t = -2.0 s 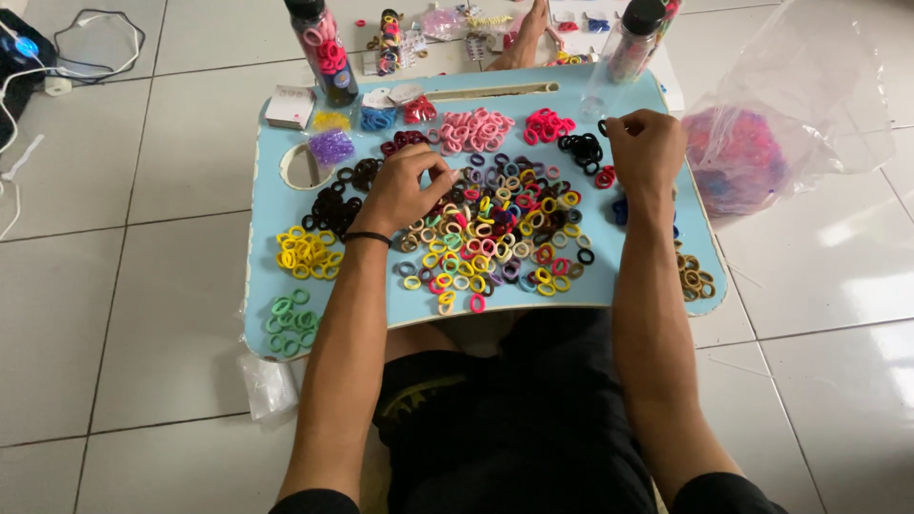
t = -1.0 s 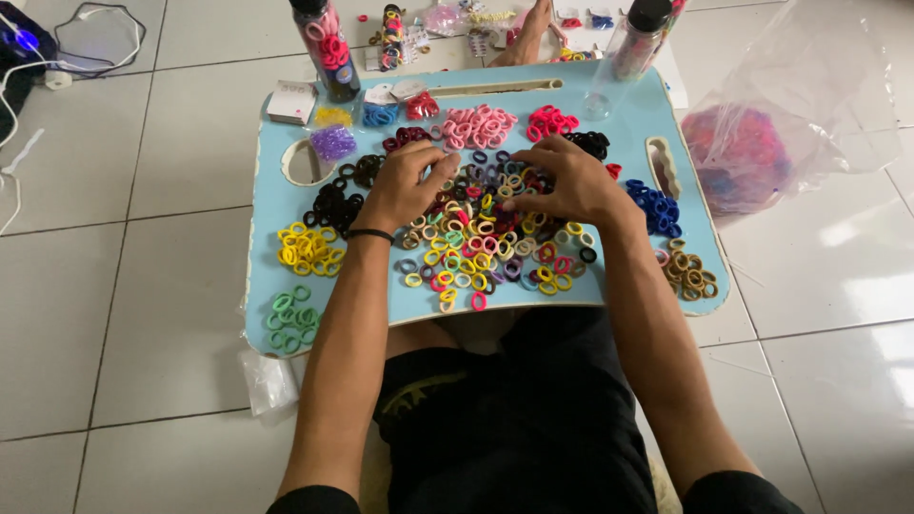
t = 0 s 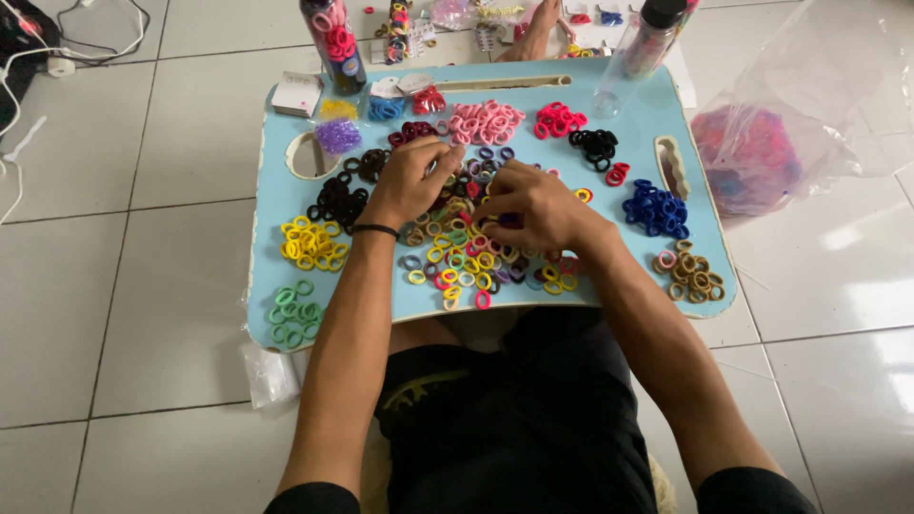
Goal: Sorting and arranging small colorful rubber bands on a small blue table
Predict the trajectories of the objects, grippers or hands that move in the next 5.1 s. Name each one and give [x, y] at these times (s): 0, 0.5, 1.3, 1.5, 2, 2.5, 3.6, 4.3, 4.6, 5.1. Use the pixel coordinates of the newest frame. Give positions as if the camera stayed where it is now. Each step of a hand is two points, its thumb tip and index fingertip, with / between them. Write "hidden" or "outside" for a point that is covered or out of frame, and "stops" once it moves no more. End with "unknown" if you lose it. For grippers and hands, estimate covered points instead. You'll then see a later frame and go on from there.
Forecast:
black hair band: hidden hidden [541, 148] [578, 138] hidden hidden hidden hidden hidden hidden
black hair band: hidden hidden hidden hidden hidden hidden hidden hidden [508, 254] [594, 153]
right hand: [479, 233]/[483, 219] [485, 215]/[485, 205] [541, 154]/[538, 137] [583, 140]/[585, 125] [553, 140]/[555, 130] [497, 223]/[492, 176] [526, 303]/[525, 196] [513, 265]/[514, 226] [512, 257]/[514, 250] [593, 166]/[597, 159]

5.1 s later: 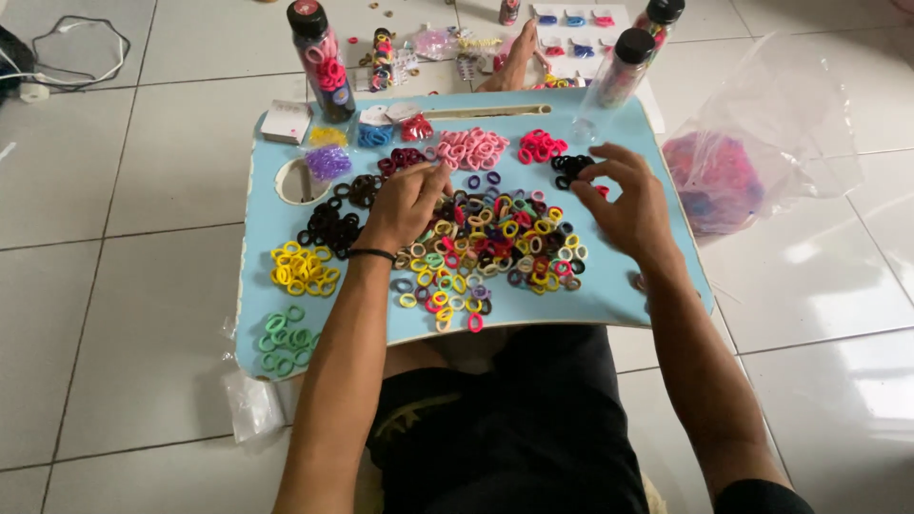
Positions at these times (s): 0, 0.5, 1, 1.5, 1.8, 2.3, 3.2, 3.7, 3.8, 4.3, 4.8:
black hair band: [576, 177] [589, 157] hidden hidden hidden hidden hidden hidden hidden hidden hidden
dark maroon hair band: hidden hidden hidden hidden hidden hidden hidden [514, 239] [511, 240] [499, 209] [502, 199]
left hand: [447, 168]/[447, 202] [450, 169]/[450, 200] [450, 170]/[452, 197] [488, 210]/[481, 208] [491, 259]/[494, 240] [513, 249]/[511, 241] [497, 268]/[493, 255] [511, 248]/[505, 244] [512, 244]/[507, 243] [491, 216]/[494, 222] [503, 205]/[499, 200]
right hand: [575, 189]/[579, 182] [594, 163]/[599, 160] [606, 194]/[612, 188] [592, 254]/[592, 287] [593, 258]/[593, 284] [594, 261]/[592, 285] [591, 260]/[591, 286] [584, 258]/[584, 269] [557, 259]/[563, 247] [530, 238]/[530, 216] [566, 183]/[568, 170]

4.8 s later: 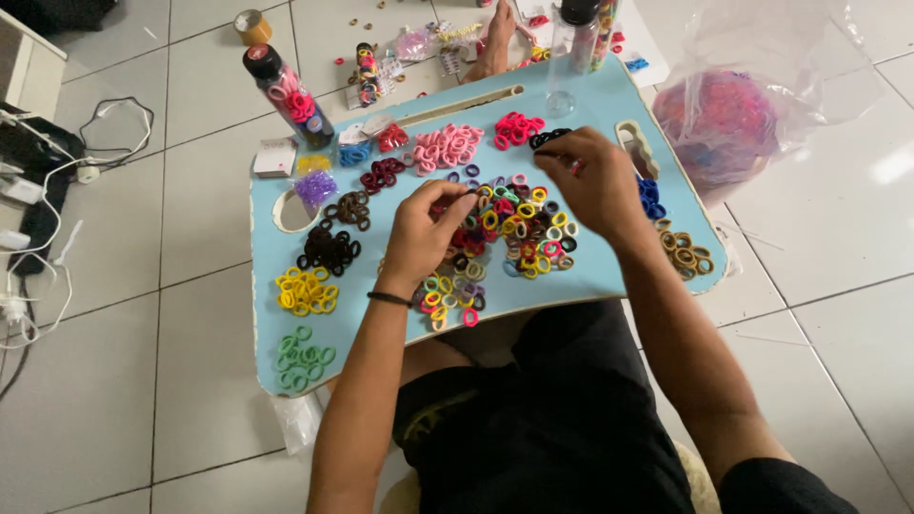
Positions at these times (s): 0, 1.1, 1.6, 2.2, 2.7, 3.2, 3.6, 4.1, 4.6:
dark maroon hair band: [473, 191] hidden [380, 168] [382, 170] hidden hidden hidden hidden hidden
left hand: [474, 197]/[471, 192] [432, 143]/[434, 129] [369, 169]/[375, 158] [380, 182]/[382, 174] [447, 222]/[441, 189] [418, 196]/[436, 183] [415, 197]/[424, 187] [415, 188]/[415, 179] [424, 206]/[423, 198]
right hand: [537, 162]/[537, 148] [548, 135]/[551, 133] [527, 151]/[528, 148] [523, 153]/[527, 151] [485, 217]/[480, 163] [483, 209]/[469, 190] [480, 199]/[476, 181] [488, 184]/[489, 169] [491, 181]/[483, 165]

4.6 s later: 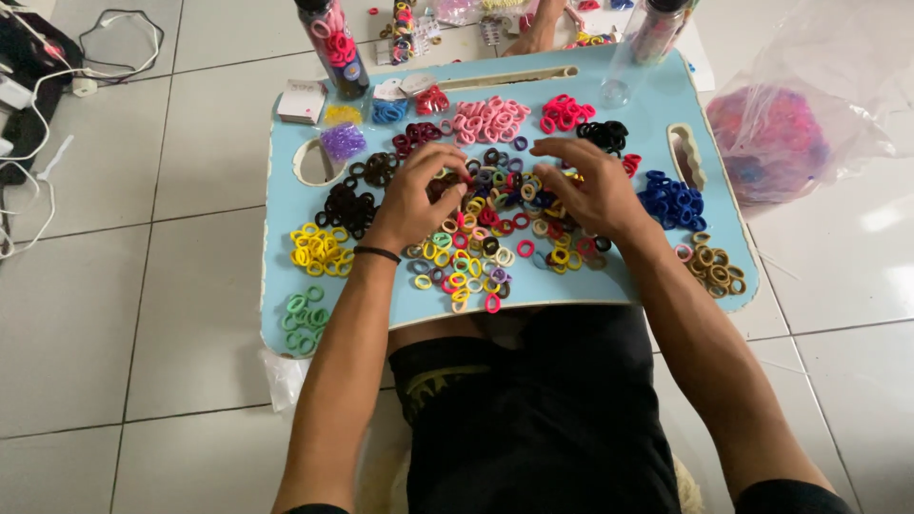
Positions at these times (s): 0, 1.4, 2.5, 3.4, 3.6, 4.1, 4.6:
left hand: [461, 184]/[462, 175] [442, 156]/[456, 158] [443, 154]/[457, 158] [441, 154]/[455, 158] [439, 153]/[453, 156] stops
right hand: [539, 168]/[533, 150] [617, 237]/[616, 217] [645, 174]/[648, 168] [538, 234]/[542, 176] [542, 213]/[526, 187] [545, 189]/[537, 154] [510, 304]/[507, 293]

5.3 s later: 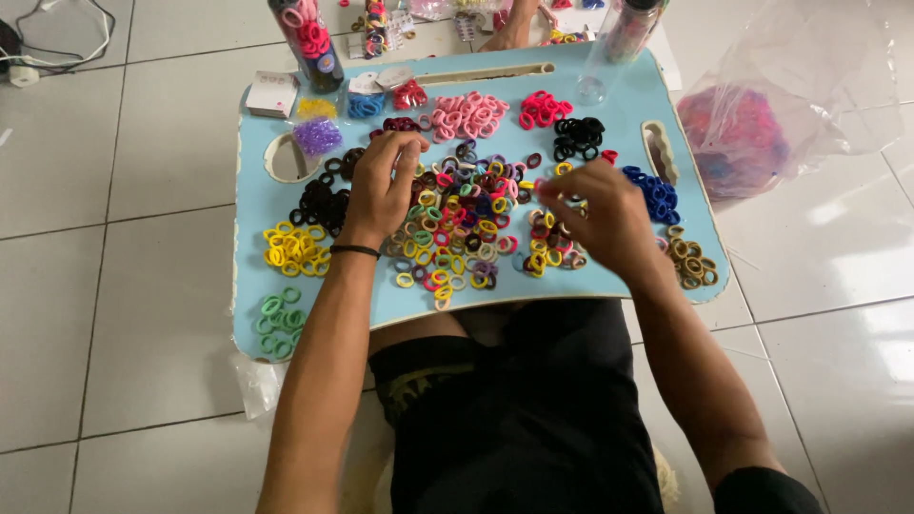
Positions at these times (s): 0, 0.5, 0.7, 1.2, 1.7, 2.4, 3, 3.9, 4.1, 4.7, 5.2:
hot pink hair band: [541, 187] [526, 130] stops
right hand: [540, 202]/[540, 191] [545, 130]/[544, 128] [534, 200]/[530, 192] [509, 245]/[518, 238] [537, 153]/[545, 146] [565, 179]/[560, 168] [522, 280]/[553, 180] [556, 186]/[554, 173] [551, 185]/[553, 178] [628, 152]/[626, 150] [554, 160]/[550, 152]

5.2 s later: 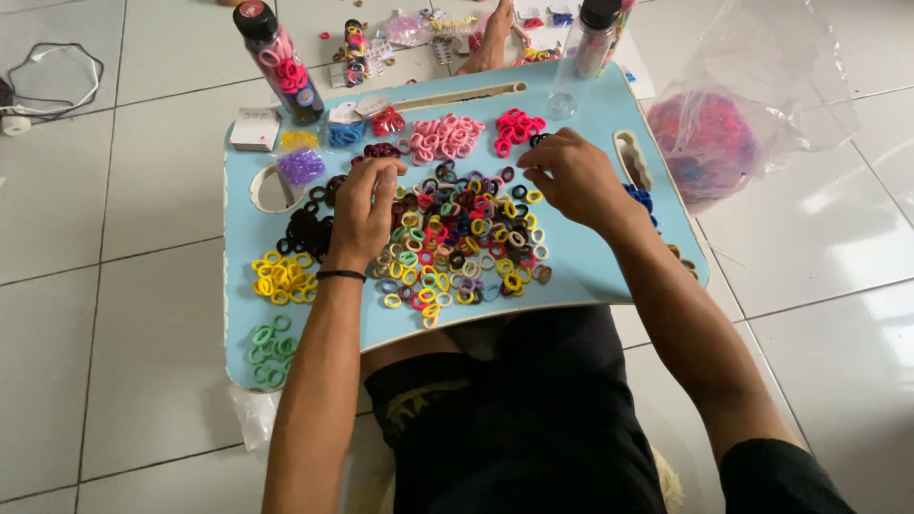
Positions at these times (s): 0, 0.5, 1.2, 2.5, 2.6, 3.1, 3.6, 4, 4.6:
hot pink hair band: hidden hidden hidden [439, 225] [443, 223] [437, 217] [502, 141] hidden hidden
left hand: [390, 171]/[405, 172] [387, 170]/[402, 171] [419, 200]/[421, 191] [415, 188]/[415, 181] [414, 188]/[415, 182] [416, 188]/[415, 181] [420, 194]/[418, 186] stops
right hand: [528, 173]/[524, 167] [515, 176]/[522, 172] [483, 196]/[482, 189] [448, 223]/[448, 218] [447, 225]/[451, 220] [447, 222]/[450, 217] [493, 149]/[490, 134] [442, 179]/[437, 171] [489, 192]/[483, 188]

